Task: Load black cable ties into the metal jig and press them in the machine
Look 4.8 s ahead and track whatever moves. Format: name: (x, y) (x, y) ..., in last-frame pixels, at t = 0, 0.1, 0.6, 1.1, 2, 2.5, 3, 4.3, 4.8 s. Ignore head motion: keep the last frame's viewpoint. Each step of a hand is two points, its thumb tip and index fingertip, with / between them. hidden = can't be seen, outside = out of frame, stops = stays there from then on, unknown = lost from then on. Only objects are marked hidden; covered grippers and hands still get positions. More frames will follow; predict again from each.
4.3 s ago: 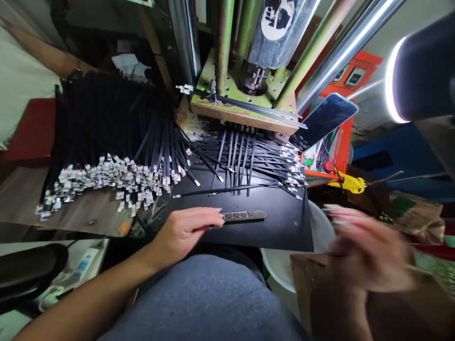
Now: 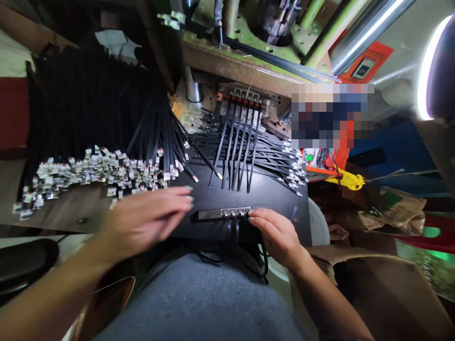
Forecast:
metal jig bar: (229, 213) (231, 212) (235, 210) (233, 211) (224, 215) (224, 215) (224, 215) (224, 213) (242, 105)
metal jig bar: (240, 111) (240, 111) (240, 111) (240, 111) (244, 107) (246, 105) hidden (272, 187) (272, 187)
bunch of black cable ties: (236, 242) (234, 241) (229, 246) (232, 241) (225, 241) (225, 241) (225, 241) (224, 240) (231, 153)
single black cable tie: (201, 154) (201, 154) (263, 232) (268, 237) (273, 243) (273, 243) (273, 243) hidden hidden
right hand: (262, 226)/(249, 222) (263, 216)/(249, 214) (244, 177)/(240, 180) unknown

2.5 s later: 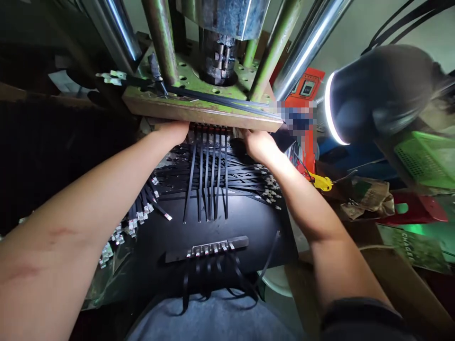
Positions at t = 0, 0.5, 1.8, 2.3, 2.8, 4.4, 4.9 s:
metal jig bar: (208, 249) (208, 249) (209, 246) (212, 131) hidden hidden hidden
metal jig bar: (212, 135) hidden (244, 221) stops
bunch of black cable ties: (215, 279) (215, 279) (214, 277) (209, 178) (209, 178) (207, 188) (207, 188)

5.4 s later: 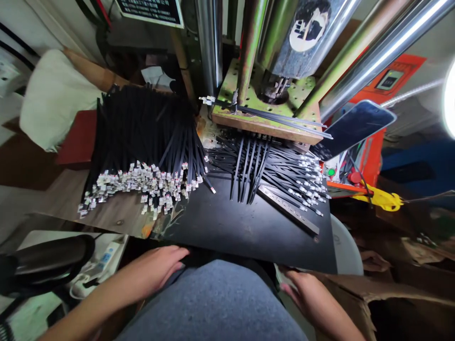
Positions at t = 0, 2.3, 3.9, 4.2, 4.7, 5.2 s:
metal jig bar: (289, 209) (247, 234) (235, 233) (234, 232) (238, 232) (243, 233)
single black cable tie: hidden (261, 208) (268, 213) (263, 213) (251, 205) (304, 279)
left hand: (182, 259)/(190, 259) (234, 241)/(241, 244) (227, 187)/(231, 188) (226, 190)/(232, 190) unknown

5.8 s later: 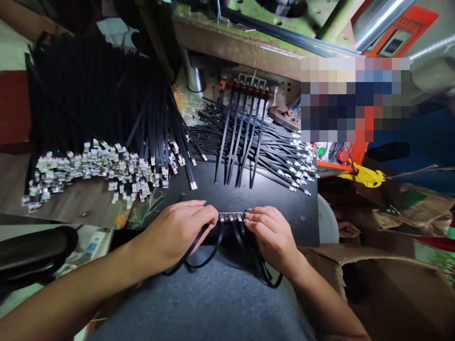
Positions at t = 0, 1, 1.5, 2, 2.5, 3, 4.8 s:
metal jig bar: (244, 99) (244, 99) (244, 99) (244, 99) (246, 96) hidden (269, 192)
metal jig bar: (230, 217) (221, 216) (223, 218) (227, 215) (221, 217) (221, 217) hidden
bunch of black cable ties: (227, 244) (212, 243) (218, 245) (220, 244) (212, 242) (212, 242) hidden
left hand: (215, 223)/(215, 228) (194, 166)/(209, 162) unknown
right hand: (251, 225)/(244, 229) (251, 97)/(245, 98) (271, 220)/(268, 205) (255, 218)/(249, 210) (281, 102)/(273, 103) unknown

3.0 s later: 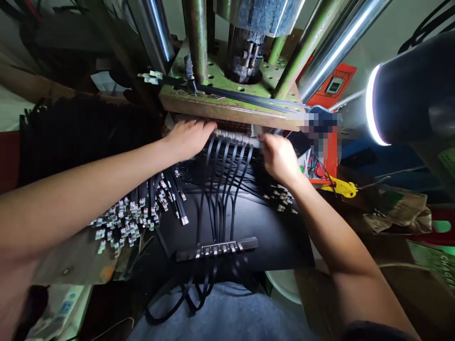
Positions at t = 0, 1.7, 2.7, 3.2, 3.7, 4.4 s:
metal jig bar: hidden (261, 217) (261, 217) (261, 217) (261, 217) (210, 248)
metal jig bar: (217, 249) hidden (230, 136) (230, 136) hidden hidden
bunch of black cable ties: (210, 279) hidden (226, 181) stops

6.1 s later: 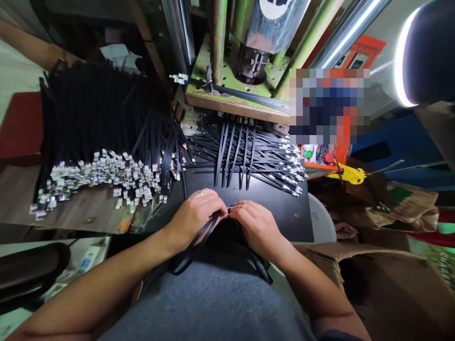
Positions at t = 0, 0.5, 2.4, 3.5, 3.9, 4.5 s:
bunch of black cable ties: (199, 242) (201, 249) hidden (228, 238) (224, 235) (217, 235)
single black cable tie: hidden hidden hidden (171, 174) (149, 206) (146, 201)
right hand: (237, 216)/(230, 221) (242, 202)/(236, 202) (166, 234)/(174, 232) (257, 222)/(249, 225) (245, 216)/(242, 226) (238, 88)/(242, 92)

